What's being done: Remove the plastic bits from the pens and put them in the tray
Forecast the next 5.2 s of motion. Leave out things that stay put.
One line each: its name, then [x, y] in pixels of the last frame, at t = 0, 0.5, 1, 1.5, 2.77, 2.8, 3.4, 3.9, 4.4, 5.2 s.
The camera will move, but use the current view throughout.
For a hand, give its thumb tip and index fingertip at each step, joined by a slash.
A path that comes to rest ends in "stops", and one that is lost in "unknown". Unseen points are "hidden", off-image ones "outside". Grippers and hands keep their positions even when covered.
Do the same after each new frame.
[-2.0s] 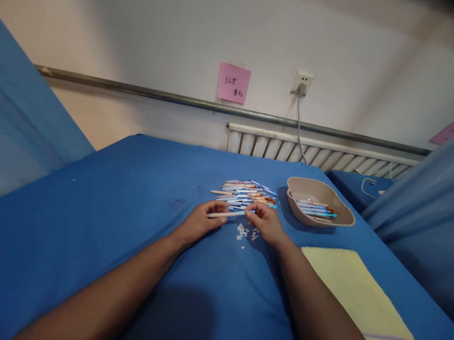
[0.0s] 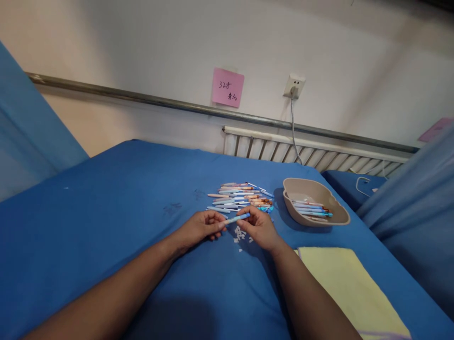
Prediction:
small blue pen cap: hidden hidden [265, 219] [254, 215] [247, 211] stops
right hand: [236, 223]/[237, 218] [233, 223]/[237, 229] [269, 210]/[273, 214] [256, 211]/[254, 208] [249, 209]/[249, 203] [249, 209]/[249, 203] [249, 210]/[249, 204] [246, 211]/[246, 206] [245, 210]/[251, 217] [257, 204]/[248, 204]

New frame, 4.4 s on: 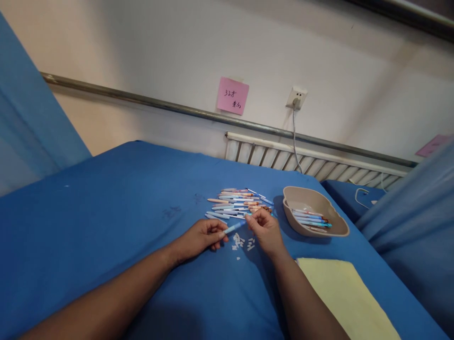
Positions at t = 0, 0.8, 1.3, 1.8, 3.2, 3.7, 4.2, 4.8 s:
light blue pen: [233, 228] [234, 226] [234, 228] [234, 229] [318, 200] [311, 204] [308, 212] [308, 212]
small blue pen cap: [245, 221] [246, 218] [245, 219] [245, 220] [330, 201] [323, 207] hidden hidden
left hand: [229, 236]/[230, 235] [230, 233]/[231, 235] [232, 238]/[231, 237] [233, 241]/[231, 236] [310, 203]/[307, 201] [306, 203]/[303, 199] [273, 196]/[270, 196] [210, 222]/[213, 221]
right hand: [246, 216]/[252, 225] [259, 211]/[249, 211] [249, 214]/[250, 217] [247, 212]/[251, 220] unknown

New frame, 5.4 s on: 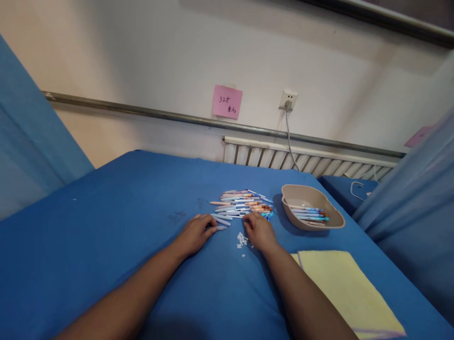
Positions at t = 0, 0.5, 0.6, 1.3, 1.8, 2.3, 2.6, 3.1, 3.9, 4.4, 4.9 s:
left hand: [219, 228]/[217, 229] [219, 227]/[218, 228] [219, 225]/[218, 228] [217, 219]/[219, 219] [214, 214]/[215, 214] [218, 219]/[219, 219] [218, 220]/[218, 219] [217, 218]/[215, 217] [218, 218]/[215, 218] [220, 220]/[218, 220] [221, 222]/[220, 221]
right hand: [246, 223]/[242, 219] [248, 214]/[246, 214] [247, 213]/[246, 214] [243, 215]/[243, 215] [241, 216]/[241, 217] [242, 218]/[243, 218] [243, 217]/[243, 217] [246, 224]/[243, 221] [250, 212]/[250, 217] [255, 207]/[252, 212] [251, 208]/[249, 213]

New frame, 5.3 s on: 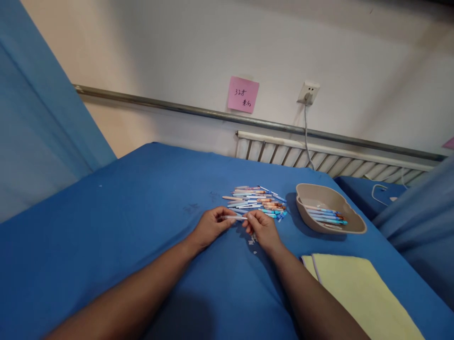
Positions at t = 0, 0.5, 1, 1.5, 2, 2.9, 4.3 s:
thin white pen refill: [241, 218] [249, 218] [240, 201] [236, 197] [239, 201] [247, 216] hidden
teal-tipped pen half: hidden hidden [268, 214] [267, 217] [262, 209] [264, 212] [253, 220]
left hand: [237, 222]/[236, 219] [240, 227]/[241, 226] [238, 219]/[236, 217] [233, 213]/[236, 213] [235, 216]/[235, 215] [238, 222]/[237, 221] [239, 226]/[238, 223]
right hand: [246, 215]/[243, 220] [246, 213]/[246, 217] [276, 200]/[273, 203] [269, 219]/[266, 215] [263, 213]/[262, 210] [262, 213]/[261, 212] [247, 223]/[247, 223]

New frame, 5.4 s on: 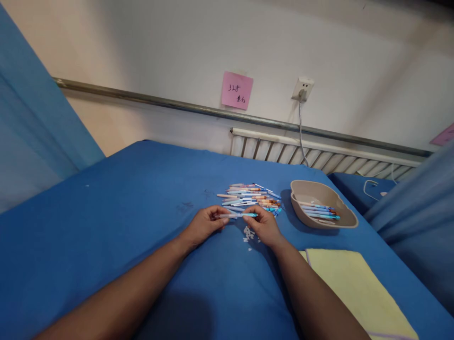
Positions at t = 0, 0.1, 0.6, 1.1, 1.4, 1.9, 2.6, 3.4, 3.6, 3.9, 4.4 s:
pale pink pen barrel: [225, 216] [225, 216] [229, 222] [228, 216] [219, 206] [218, 204] [219, 204] [219, 205] [220, 205] [222, 205] [228, 214]
thin white pen refill: hidden hidden [236, 219] [238, 212] [227, 199] [225, 195] [226, 195] [226, 198] [227, 197] [229, 198] [236, 211]
teal-tipped pen half: [249, 215] [248, 215] [249, 216] [265, 206] [260, 214] [259, 222] stops
left hand: [231, 220]/[230, 216] [232, 221]/[231, 218] [233, 223]/[234, 221] [228, 217]/[229, 217] [221, 208]/[221, 206] [219, 206]/[219, 203] [219, 206]/[220, 204] [219, 207]/[220, 205] [220, 206]/[221, 205] [222, 208]/[222, 206] [229, 215]/[232, 215]
right hand: [243, 217]/[244, 217] [242, 219]/[243, 218] [243, 219]/[246, 219] [261, 205]/[261, 208] [257, 214]/[259, 215] [269, 207]/[268, 208] [277, 203]/[274, 201] [273, 210]/[270, 204] [271, 211]/[269, 209] [265, 203]/[263, 203] [256, 204]/[257, 211]

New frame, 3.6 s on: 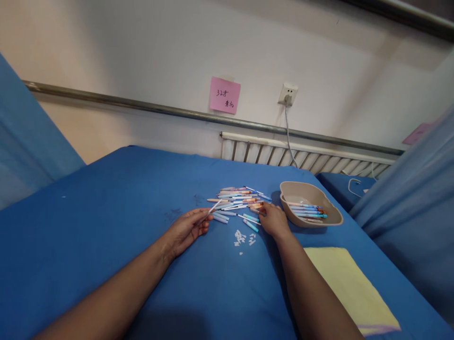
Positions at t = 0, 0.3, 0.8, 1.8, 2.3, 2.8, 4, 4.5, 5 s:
pale pink pen barrel: [210, 212] [212, 212] [218, 220] [220, 224] [216, 227] [216, 228] [216, 227] [221, 224] [217, 223]
thin white pen refill: [217, 203] [219, 204] [227, 216] [230, 221] hidden hidden hidden hidden hidden
pink and orange pen half: [257, 210] [255, 206] [249, 211] [245, 218] [238, 224] stops
left hand: [210, 213]/[211, 211] [212, 215]/[212, 212] [220, 222]/[223, 221] [223, 228]/[222, 225] [224, 230]/[222, 226] [223, 232]/[223, 229] [223, 232]/[223, 229] [220, 221]/[216, 229] [221, 227]/[219, 221]
right hand: [262, 214]/[260, 212] [255, 207]/[254, 207] [246, 209]/[247, 215] [241, 217]/[243, 220] [232, 225]/[233, 225] stops

